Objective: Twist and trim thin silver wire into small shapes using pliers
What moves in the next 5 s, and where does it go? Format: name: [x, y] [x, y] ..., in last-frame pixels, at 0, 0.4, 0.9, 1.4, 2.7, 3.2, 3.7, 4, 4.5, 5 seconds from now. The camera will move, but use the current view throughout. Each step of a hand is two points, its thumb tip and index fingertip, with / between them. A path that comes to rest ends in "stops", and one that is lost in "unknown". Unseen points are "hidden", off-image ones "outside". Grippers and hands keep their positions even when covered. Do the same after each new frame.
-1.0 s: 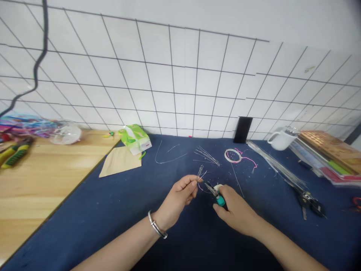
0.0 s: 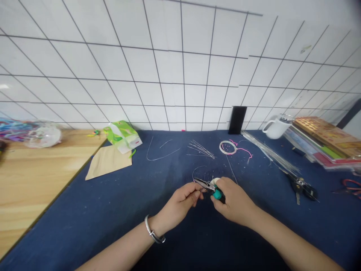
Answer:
teal-handled pliers: [215, 191] [213, 192] [213, 194] [212, 194] [212, 194] [214, 195] [215, 198] [217, 204] [217, 203] [218, 200]
bundle of short silver wires: [200, 189] [199, 190] [198, 186] [196, 189] [202, 191] [204, 192] [205, 194] [206, 198] stops
left hand: [200, 191]/[206, 194] [202, 192]/[207, 195] [196, 188]/[201, 196] [195, 190]/[200, 194] [204, 191]/[205, 202] [204, 194]/[206, 204] [206, 196]/[209, 205] [210, 199]/[212, 213] [207, 200]/[212, 211] [206, 200]/[210, 210]
right hand: [216, 197]/[215, 190] [213, 199]/[211, 191] [215, 200]/[211, 188] [214, 201]/[210, 187] [208, 202]/[206, 199] [216, 203]/[213, 198] [218, 214]/[211, 206] [215, 216]/[210, 210] [215, 217]/[211, 210] [223, 209]/[220, 203]

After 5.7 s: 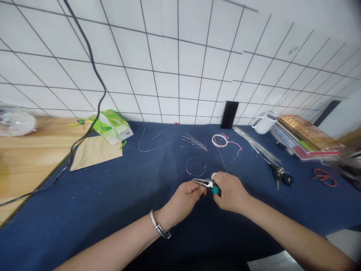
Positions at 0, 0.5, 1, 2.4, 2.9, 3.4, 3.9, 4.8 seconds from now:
teal-handled pliers: [214, 187] [213, 191] [215, 190] [213, 192] [211, 196] [213, 195] [212, 195] [213, 192]
right hand: [218, 194]/[215, 189] [219, 205]/[213, 199] [220, 191]/[217, 185] [217, 205]/[209, 199] [216, 206]/[209, 200] [218, 209]/[209, 200] [216, 202]/[212, 197] [214, 199]/[211, 194]

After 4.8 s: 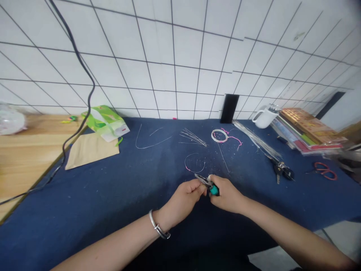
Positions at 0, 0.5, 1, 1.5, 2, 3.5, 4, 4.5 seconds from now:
teal-handled pliers: [213, 188] [213, 195] [218, 198] [220, 198] [217, 197] [211, 192] [209, 194] [207, 190]
bundle of short silver wires: [202, 186] [204, 193] [209, 196] [208, 191] [204, 190] [201, 187] [198, 189] [195, 187]
left hand: [203, 189]/[205, 196] [207, 192]/[211, 200] [211, 195]/[216, 203] [210, 192]/[214, 205] [207, 191]/[210, 204] [202, 187]/[205, 198] [199, 190]/[201, 200] [195, 186]/[198, 196]
right hand: [214, 196]/[211, 191] [208, 209]/[217, 172] [223, 212]/[218, 178] [233, 227]/[213, 205] [230, 224]/[211, 205] [219, 204]/[214, 198] [217, 206]/[212, 198] [216, 202]/[211, 194]

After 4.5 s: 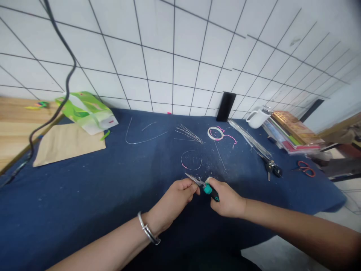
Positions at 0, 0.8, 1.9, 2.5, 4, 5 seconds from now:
teal-handled pliers: [206, 187] [209, 182] [237, 153] [232, 154] [227, 190] [227, 190]
bundle of short silver wires: [196, 185] [199, 182] [195, 178] [193, 174] [159, 154] [169, 176]
left hand: [197, 185]/[199, 195] [200, 183]/[202, 193] [196, 175]/[198, 182] [194, 172]/[197, 178] [159, 147]/[164, 151] [167, 152]/[173, 156]
right hand: [216, 199]/[211, 191] [220, 194]/[215, 188] [242, 163]/[235, 160] [237, 159]/[226, 160] [211, 179]/[214, 184] [195, 142]/[198, 136]

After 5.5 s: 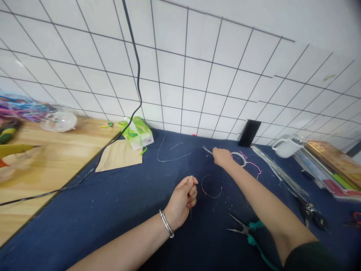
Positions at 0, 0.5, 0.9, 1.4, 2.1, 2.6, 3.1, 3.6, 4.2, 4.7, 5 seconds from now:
bundle of short silver wires: [191, 200] [191, 201] [188, 199] [173, 181] [190, 194] [191, 199] [192, 201] [186, 197] stops
bundle of short silver wires: [210, 152] [211, 153] [210, 159] [190, 172] [217, 183] [225, 193] [222, 196] [220, 198] [220, 198] [224, 213] [229, 218]
left hand: [193, 179]/[196, 183] [193, 179]/[196, 184] [189, 177]/[192, 181] [167, 164]/[171, 166] [204, 208]/[209, 213] [212, 214]/[218, 208] [214, 217]/[214, 212] [212, 214]/[212, 215] [216, 223]/[217, 221] [223, 220]/[225, 215] [230, 231]/[230, 234]
right hand: [215, 157]/[216, 153] [216, 159]/[217, 154] [209, 160]/[208, 160] [189, 178]/[189, 173] [234, 195]/[229, 195] [244, 203]/[238, 204] [244, 205]/[239, 207] [243, 206]/[239, 208] [243, 206]/[238, 206] [245, 218]/[236, 219] [247, 221]/[246, 222]

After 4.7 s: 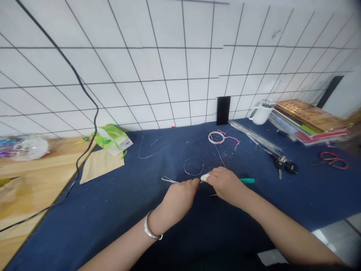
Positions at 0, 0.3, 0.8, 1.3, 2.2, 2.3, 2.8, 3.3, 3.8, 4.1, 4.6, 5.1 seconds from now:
teal-handled pliers: [240, 185] [240, 185] [240, 185] [235, 196] [212, 180] [217, 173] [210, 178] [207, 179] [233, 201] [232, 205] stops
bundle of short silver wires: [200, 181] [203, 184] [207, 178] [198, 174] [197, 180] [198, 178] [195, 179] [193, 176] [187, 179] [190, 187] [195, 196] [178, 157]
left hand: [196, 186]/[200, 182] [197, 191]/[201, 194] [205, 179]/[208, 186] [196, 177]/[201, 180] [197, 180]/[203, 183] [197, 180]/[203, 183] [195, 178]/[201, 182] [192, 177]/[197, 182] [182, 180]/[193, 182] [193, 188]/[198, 188] [190, 198]/[195, 200] [181, 175]/[184, 172]
right hand: [212, 179]/[207, 182] [212, 180]/[215, 182] [218, 183]/[215, 170] [241, 205]/[233, 191] [216, 186]/[211, 167] [217, 184]/[212, 166] [214, 185]/[208, 166] [210, 186]/[205, 166] [236, 209]/[231, 197] [220, 199]/[219, 191] [198, 204]/[200, 206] [202, 173]/[200, 176]

